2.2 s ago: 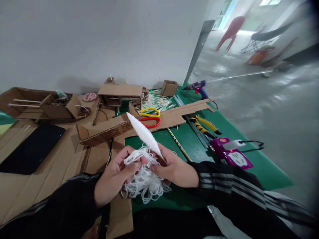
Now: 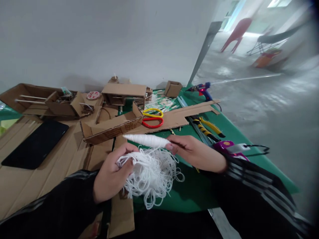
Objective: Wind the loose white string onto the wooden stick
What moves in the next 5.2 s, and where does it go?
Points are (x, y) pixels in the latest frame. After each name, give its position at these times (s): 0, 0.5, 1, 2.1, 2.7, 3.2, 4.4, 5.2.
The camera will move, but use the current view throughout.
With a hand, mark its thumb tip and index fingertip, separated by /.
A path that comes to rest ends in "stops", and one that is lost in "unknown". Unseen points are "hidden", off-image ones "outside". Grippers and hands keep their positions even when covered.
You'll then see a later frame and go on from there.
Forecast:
wooden stick wound with white string: (149, 141) (155, 164) (142, 167) (131, 170) (93, 142) (107, 148) (131, 136) (124, 144)
tangle of loose white string: (151, 174) (148, 181) (155, 199) (157, 197) (160, 175) (160, 171) stops
left hand: (137, 155)/(138, 156) (138, 157)/(137, 158) (137, 166)/(111, 152) (149, 172)/(149, 159) (105, 138)/(107, 147) (122, 160)/(124, 165) (141, 150)/(147, 161) (140, 149)/(139, 138)
right hand: (166, 146)/(169, 152) (174, 159)/(171, 163) (165, 165)/(165, 174) (155, 176)/(152, 167) (166, 134)/(165, 144) (170, 134)/(178, 146) (168, 139)/(164, 142) (162, 147)/(160, 150)

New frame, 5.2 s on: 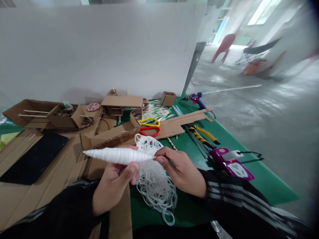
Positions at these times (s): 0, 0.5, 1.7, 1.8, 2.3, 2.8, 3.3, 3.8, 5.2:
wooden stick wound with white string: (121, 156) (119, 158) (125, 154) (125, 154) (127, 154) (129, 153) (130, 154) (131, 153) (158, 156)
tangle of loose white string: (156, 181) (156, 181) (156, 181) (156, 181) (156, 181) (156, 181) (156, 181) (156, 181) (152, 188)
left hand: (136, 161)/(135, 149) (137, 165)/(138, 153) (135, 161)/(133, 147) (135, 161)/(132, 147) (132, 160)/(130, 146) (130, 158)/(129, 145) (131, 158)/(129, 145) (131, 157)/(130, 144) (141, 172)/(141, 167)
right hand: (157, 158)/(155, 160) (158, 160)/(156, 161) (162, 155)/(161, 157) (161, 157)/(160, 155) (163, 155)/(164, 158) (164, 153)/(163, 156) (163, 155)/(163, 153) (164, 153)/(164, 156) (151, 179)/(151, 167)

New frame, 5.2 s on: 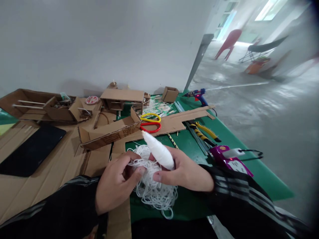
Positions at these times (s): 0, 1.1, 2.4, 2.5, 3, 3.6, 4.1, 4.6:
wooden stick wound with white string: (159, 151) (152, 155) (157, 148) (157, 146) (156, 152) (151, 157) (150, 157) (152, 154)
tangle of loose white string: (154, 183) (152, 185) (153, 182) (153, 182) (152, 183) (152, 187) stops
left hand: (142, 167)/(141, 162) (141, 167)/(141, 164) (138, 165)/(140, 162) (138, 165)/(140, 161) (138, 171)/(143, 166) (137, 167)/(142, 169) (141, 168)/(140, 167) (137, 165)/(142, 166)
right hand: (152, 175)/(152, 162) (150, 175)/(145, 162) (151, 161)/(152, 158) (152, 159)/(152, 154) (150, 169)/(152, 158) (148, 174)/(143, 159) (145, 177)/(146, 163) (147, 176)/(149, 164)

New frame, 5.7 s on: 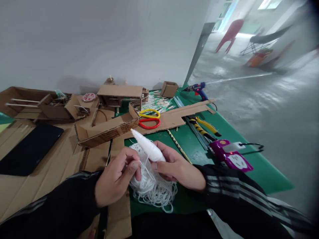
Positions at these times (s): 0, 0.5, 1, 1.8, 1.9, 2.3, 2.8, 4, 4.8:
wooden stick wound with white string: (150, 148) (143, 153) (147, 149) (150, 142) (150, 141) (148, 150) (148, 147) (154, 142) (149, 145)
left hand: (138, 162)/(138, 164) (139, 164)/(141, 164) (133, 171)/(138, 166) (135, 167)/(134, 176) (134, 165)/(133, 176) (134, 167)/(144, 169) (134, 166)/(135, 174) (134, 173)/(133, 160) (140, 158)/(135, 151)
right hand: (149, 165)/(150, 154) (146, 169)/(147, 156) (147, 160)/(147, 155) (152, 155)/(152, 150) (152, 156)/(152, 149) (146, 175)/(147, 155) (148, 163)/(148, 154) (151, 158)/(153, 148) (146, 160)/(148, 151)

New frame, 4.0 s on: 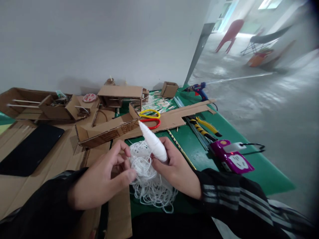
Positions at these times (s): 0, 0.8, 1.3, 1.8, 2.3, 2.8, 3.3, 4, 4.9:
wooden stick wound with white string: (155, 143) (150, 146) (151, 142) (151, 145) (150, 146) (150, 147) (149, 148) (150, 149) (154, 142)
left hand: (134, 173)/(133, 160) (140, 158)/(136, 151) (138, 159)/(134, 153) (141, 169)/(139, 156) (146, 170)/(141, 157) (146, 165)/(139, 156) (146, 167)/(141, 155) (140, 170)/(143, 158) (133, 162)/(133, 149)
right hand: (151, 158)/(154, 148) (147, 160)/(149, 151) (149, 159)/(151, 149) (149, 162)/(151, 153) (147, 161)/(148, 153) (144, 166)/(146, 154) (145, 166)/(146, 155) (149, 168)/(147, 155) (153, 162)/(152, 151)

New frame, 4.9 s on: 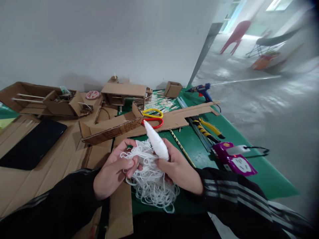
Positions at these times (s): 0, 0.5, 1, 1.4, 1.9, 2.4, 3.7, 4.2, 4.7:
left hand: (137, 161)/(137, 148) (138, 154)/(134, 144) (142, 161)/(141, 150) (143, 158)/(145, 151) (141, 153)/(138, 154) (144, 156)/(138, 157) (141, 156)/(139, 152) (146, 161)/(144, 153) (147, 160)/(142, 153)
right hand: (156, 161)/(155, 150) (155, 152)/(158, 146) (150, 163)/(153, 151) (149, 159)/(151, 151) (150, 159)/(151, 154) (148, 160)/(151, 154) (149, 162)/(152, 155) (150, 162)/(151, 153) (145, 166)/(146, 151)

